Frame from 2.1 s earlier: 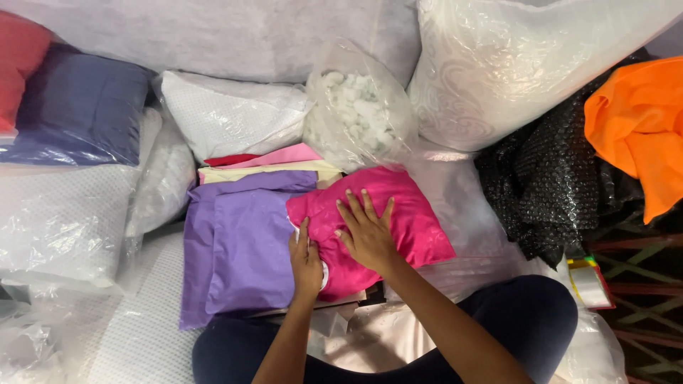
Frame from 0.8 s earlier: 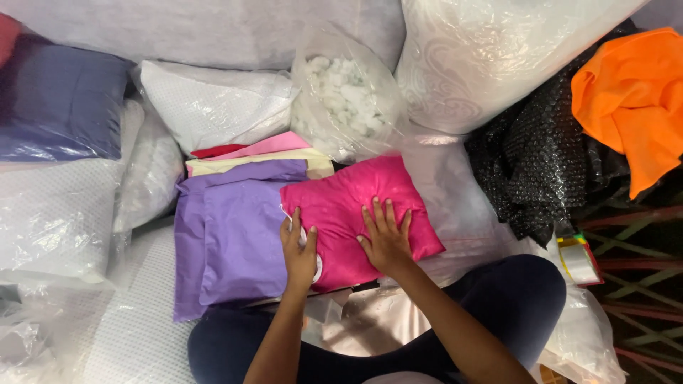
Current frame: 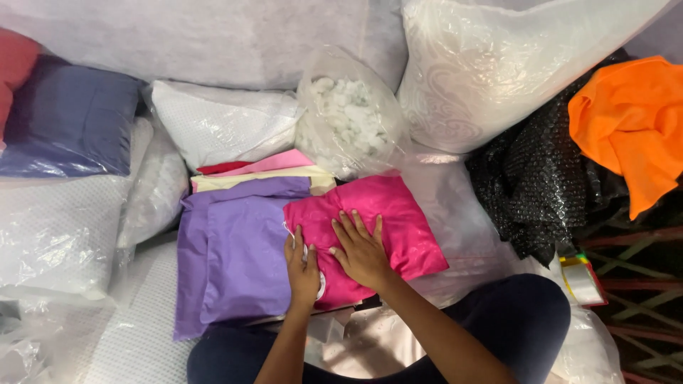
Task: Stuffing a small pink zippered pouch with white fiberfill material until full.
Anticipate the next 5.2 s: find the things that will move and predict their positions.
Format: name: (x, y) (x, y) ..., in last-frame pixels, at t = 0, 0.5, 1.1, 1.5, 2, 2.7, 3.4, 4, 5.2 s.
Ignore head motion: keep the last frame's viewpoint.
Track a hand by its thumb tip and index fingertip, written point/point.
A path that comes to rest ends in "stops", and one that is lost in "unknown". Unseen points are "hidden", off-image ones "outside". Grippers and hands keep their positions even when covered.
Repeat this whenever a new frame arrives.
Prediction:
pink zippered pouch: (363, 239) (363, 239) (362, 239) (363, 237) (363, 237) (362, 237) (364, 237) (357, 237) (371, 227)
left hand: (314, 250)/(300, 226) (314, 249)/(300, 227) (314, 251)/(299, 229) (317, 251)/(302, 228) (315, 252)/(300, 229) (316, 251)/(302, 227) (316, 252)/(301, 229) (311, 250)/(298, 226) (330, 246)/(306, 197)
right hand: (331, 250)/(333, 222) (352, 232)/(358, 203) (339, 227)/(340, 202) (355, 222)/(360, 193) (330, 245)/(332, 216) (344, 253)/(345, 225) (362, 264)/(366, 236) (392, 217)/(411, 195) (444, 233)/(437, 222)

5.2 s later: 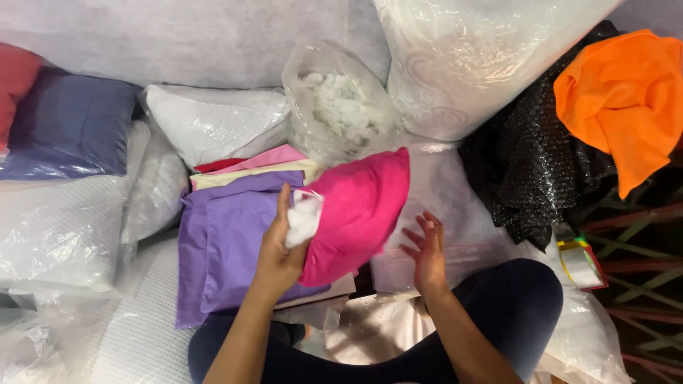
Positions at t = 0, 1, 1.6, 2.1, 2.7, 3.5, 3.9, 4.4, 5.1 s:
pink zippered pouch: (350, 217) (339, 231) (345, 232) (345, 231) (351, 233) (351, 231) (350, 224) (354, 228) (344, 223)
left hand: (311, 235)/(285, 188) (310, 237)/(265, 216) (302, 233)/(279, 219) (299, 221)/(265, 200) (292, 227)/(282, 222) (290, 226)/(272, 215) (292, 220)/(282, 213) (292, 225)/(282, 221) (274, 227)/(274, 217)
right hand: (433, 223)/(428, 212) (342, 255)/(343, 226) (320, 255)/(325, 223) (324, 261)/(325, 230) (324, 257)/(331, 226) (321, 245)/(326, 216) (324, 236)/(327, 208) (320, 249)/(326, 218) (309, 309)/(323, 259)

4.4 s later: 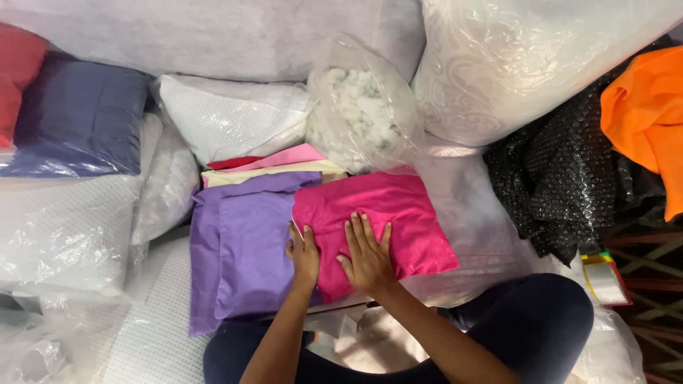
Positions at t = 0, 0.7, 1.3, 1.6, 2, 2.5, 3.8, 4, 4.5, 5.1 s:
pink zippered pouch: (374, 234) (367, 231) (385, 260) (402, 256) (384, 261) (376, 263) (365, 255) (361, 254) (368, 262) (381, 256)
left hand: (308, 228)/(295, 222) (294, 233)/(293, 221) (314, 234)/(298, 204) (334, 240)/(329, 249) (312, 236)/(306, 247) (295, 231)/(299, 225) (278, 234)/(279, 231) (272, 233)/(273, 228) (269, 222)/(270, 223) (272, 240)/(276, 224)
right hand: (339, 255)/(346, 223) (332, 322)/(347, 270) (439, 272)/(429, 242) (480, 251)/(474, 204) (452, 256)/(448, 247) (398, 303)/(401, 270) (421, 253)/(440, 236) (423, 232)/(430, 202) (439, 234)/(442, 235) (336, 323)/(336, 316)

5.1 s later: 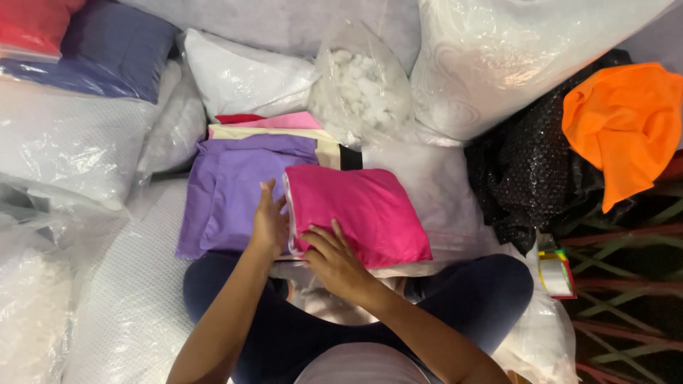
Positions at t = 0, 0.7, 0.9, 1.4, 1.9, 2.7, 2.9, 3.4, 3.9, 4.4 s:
pink zippered pouch: (355, 214) (344, 225) (344, 212) (347, 206) (351, 207) (352, 210) stops
left hand: (264, 182)/(271, 177) (304, 220)/(296, 208) (305, 203)/(281, 184) (297, 193)/(279, 172) (298, 186)/(292, 176) (299, 192)/(292, 180) (303, 192)/(295, 181) (305, 193)/(299, 183) (302, 199)/(296, 171) (307, 200)/(287, 175)
right hand: (306, 262)/(307, 255) (388, 219)/(408, 206) (390, 219)/(403, 202) (349, 216)/(360, 194) (328, 205)/(339, 177) (341, 219)/(355, 190) (348, 223)/(364, 197) (364, 222)/(380, 201) (328, 217)/(338, 190) (319, 227)/(325, 200)

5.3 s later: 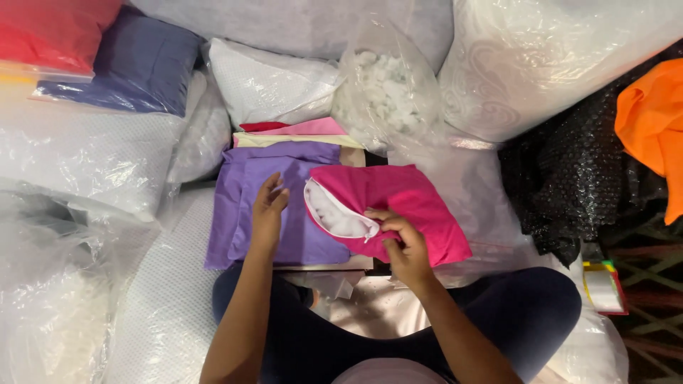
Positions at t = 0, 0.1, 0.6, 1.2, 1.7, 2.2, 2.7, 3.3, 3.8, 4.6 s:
pink zippered pouch: (384, 212) (372, 219) (384, 217) (384, 212) (386, 211) (398, 211) (390, 202) (366, 216) stops
left hand: (288, 193)/(278, 175) (303, 197)/(298, 164) (317, 177)/(313, 178) (302, 171)/(305, 171) (311, 166)/(306, 160) (307, 160)/(307, 159) (301, 144)/(300, 138) (328, 201)/(302, 193) (323, 207)/(312, 199) (312, 205)/(290, 191)
right hand: (376, 233)/(373, 228) (400, 229)/(402, 226) (465, 207)/(465, 193) (452, 208)/(452, 207) (461, 205)/(471, 207) (483, 196)/(496, 197) (450, 220)/(465, 229) (372, 227)/(377, 203) (377, 226)/(380, 203) (371, 222)/(378, 198)

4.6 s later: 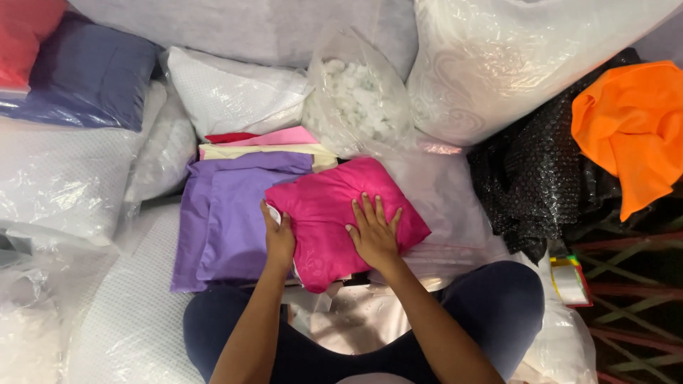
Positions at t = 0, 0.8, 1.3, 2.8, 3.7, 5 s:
pink zippered pouch: (346, 222) (349, 218) (347, 222) (355, 225) (370, 229) (368, 217)
left hand: (286, 212)/(262, 199) (289, 220)/(276, 190) (296, 219)/(287, 188) (283, 218)/(276, 206) (290, 197)/(288, 201) (318, 203)/(310, 196)
right hand: (347, 227)/(354, 202) (326, 216)/(323, 197) (381, 211)/(380, 206) (315, 302)/(315, 259) (433, 214)/(431, 214) (420, 211)/(417, 209)

